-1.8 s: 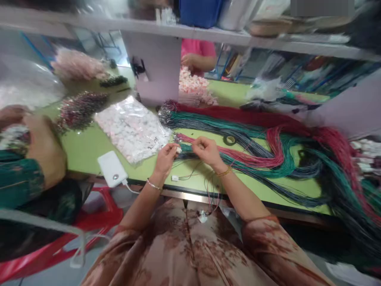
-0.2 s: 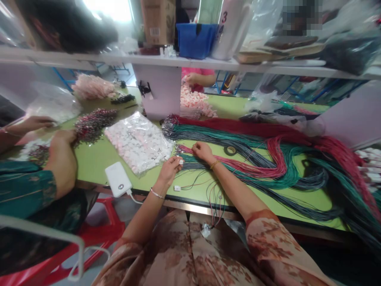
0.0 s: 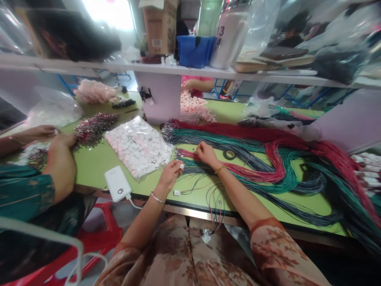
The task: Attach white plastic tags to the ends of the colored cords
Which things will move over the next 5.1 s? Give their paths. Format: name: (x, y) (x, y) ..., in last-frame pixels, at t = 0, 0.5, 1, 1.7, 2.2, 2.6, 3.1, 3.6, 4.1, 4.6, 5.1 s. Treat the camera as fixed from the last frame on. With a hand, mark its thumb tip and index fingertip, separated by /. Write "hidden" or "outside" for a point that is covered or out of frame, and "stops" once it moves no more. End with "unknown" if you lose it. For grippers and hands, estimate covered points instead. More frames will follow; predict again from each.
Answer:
white plastic tag: (182, 165) (180, 165) (185, 166) (193, 186) (201, 206) stops
white plastic tag: hidden hidden hidden hidden hidden (168, 155) (180, 161) (180, 162) (182, 162) (179, 172) (181, 176)
left hand: (182, 163)/(182, 164) (180, 162)/(179, 162) (185, 164)/(184, 164) (217, 212)/(220, 212) (163, 165)/(167, 163) (165, 157)/(165, 155) (180, 162)/(180, 159) (179, 163)/(180, 159) (183, 164)/(182, 160) (178, 170)/(180, 169) (183, 174)/(183, 174)
right hand: (198, 149)/(197, 150) (185, 163)/(188, 164) (187, 167)/(191, 170) (185, 172)/(186, 175) (180, 175)/(181, 177) (181, 166)/(181, 166) (187, 164)/(188, 166) (187, 166)/(188, 168) (184, 164)/(187, 168) (192, 167)/(192, 168) (189, 165)/(190, 165)

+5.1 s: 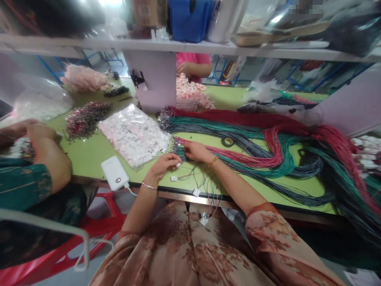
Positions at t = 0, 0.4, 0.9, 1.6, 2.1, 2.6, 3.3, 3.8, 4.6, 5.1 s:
white plastic tag: (178, 164) (179, 164) (178, 157) (176, 154) (179, 155) (176, 152) (178, 153) (181, 155) stops
left hand: (180, 162)/(181, 163) (181, 162)/(182, 163) (178, 155)/(179, 155) (177, 153)/(175, 152) (181, 155)/(181, 153) (178, 152)/(177, 149) (179, 153)/(178, 149) (183, 156)/(182, 152) (180, 154)/(179, 152) (178, 154)/(179, 153)
right hand: (187, 154)/(187, 154) (187, 152)/(187, 152) (188, 145)/(192, 147) (183, 154)/(188, 157) (182, 154)/(187, 158) (186, 154)/(189, 157) (185, 153)/(189, 157) (183, 155)/(188, 158) (183, 154)/(186, 156) (186, 158)/(188, 162)

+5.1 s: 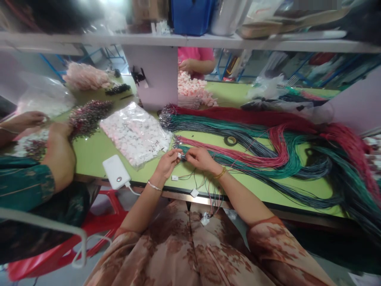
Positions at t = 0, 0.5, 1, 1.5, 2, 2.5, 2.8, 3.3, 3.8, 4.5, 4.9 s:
black tape roll: (230, 140) (230, 140) (213, 149) (190, 161) (191, 159) (191, 157) (191, 157) (191, 157) (191, 170) (195, 175) (207, 155)
left hand: (180, 153)/(181, 152) (183, 154)/(183, 153) (187, 160)/(180, 160) (186, 158)/(187, 157) (187, 156)/(188, 157) (187, 155)/(187, 158) (192, 161)/(191, 164) (186, 158)/(186, 159) (192, 160)/(188, 163) (192, 162)/(191, 166) (199, 172)/(197, 170)
right hand: (188, 157)/(190, 161) (187, 158)/(188, 162) (224, 141)/(225, 141) (197, 162)/(200, 164) (192, 163)/(195, 165) (198, 148)/(198, 152) (184, 152)/(187, 153) (193, 152)/(196, 153) (189, 162)/(190, 165) (191, 169)/(197, 176) (197, 155)/(195, 149)

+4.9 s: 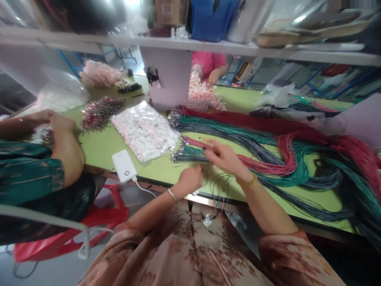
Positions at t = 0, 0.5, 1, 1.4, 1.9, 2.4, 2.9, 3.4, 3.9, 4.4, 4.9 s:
black tape roll: (213, 156) (226, 139) stops
white plastic tag: hidden hidden hidden (178, 138) (176, 137) (183, 140) (186, 144) (188, 146) (182, 155) (185, 149) (185, 148)
left hand: (203, 173)/(201, 171) (222, 206)/(220, 196) (175, 144)/(173, 144) (175, 134)/(178, 135) (174, 135)/(173, 136) (180, 137)/(180, 137) (185, 141)/(185, 141) (190, 144)/(187, 146) (184, 151)/(182, 152) (186, 147)/(185, 146) (186, 146)/(184, 146)
right hand: (204, 155)/(203, 149) (194, 153)/(194, 153) (192, 159)/(193, 160) (193, 157)/(197, 161) (189, 147)/(192, 149) (187, 144)/(189, 147) (193, 149)/(196, 153) (192, 151)/(193, 154) (195, 149)/(196, 151) (188, 144)/(189, 146) (193, 150)/(194, 152)

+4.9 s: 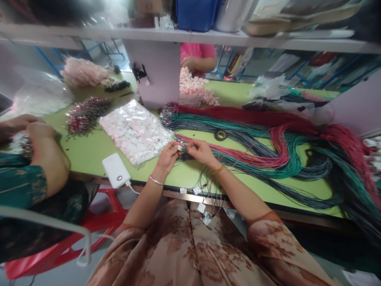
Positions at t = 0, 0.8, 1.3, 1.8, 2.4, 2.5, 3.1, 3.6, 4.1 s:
white plastic tag: (179, 148) (181, 148) (183, 150) (183, 149) (182, 150) (182, 150) (184, 150) (203, 177) (195, 199)
left hand: (180, 145)/(178, 146) (183, 147)/(181, 147) (185, 148)/(182, 149) (183, 147)/(181, 148) (182, 147)/(181, 147) (182, 147)/(181, 147) (185, 148)/(185, 148) (210, 181)/(210, 180) (167, 149)/(169, 150)
right hand: (188, 150)/(189, 151) (189, 141)/(189, 144) (192, 138)/(191, 140) (186, 134)/(186, 136) (189, 151)/(189, 151) (190, 151)/(189, 151) (189, 152)/(191, 154) (195, 144)/(195, 149) (187, 157)/(187, 158)

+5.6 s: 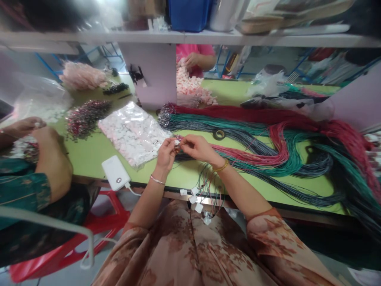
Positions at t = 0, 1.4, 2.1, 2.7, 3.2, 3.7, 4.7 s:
white plastic tag: (177, 142) (183, 147) (179, 149) (179, 145) (183, 148) (184, 150) (181, 148)
left hand: (176, 141)/(175, 141) (184, 146)/(182, 144) (179, 148)/(180, 147) (178, 144)/(177, 143) (184, 146)/(182, 146) (185, 147)/(184, 147) (182, 146)/(181, 146)
right hand: (183, 148)/(183, 149) (186, 149)/(187, 152) (195, 142)/(195, 144) (185, 143)/(189, 147) (187, 149)/(191, 153) (186, 150)/(189, 154) (196, 134)/(195, 135)

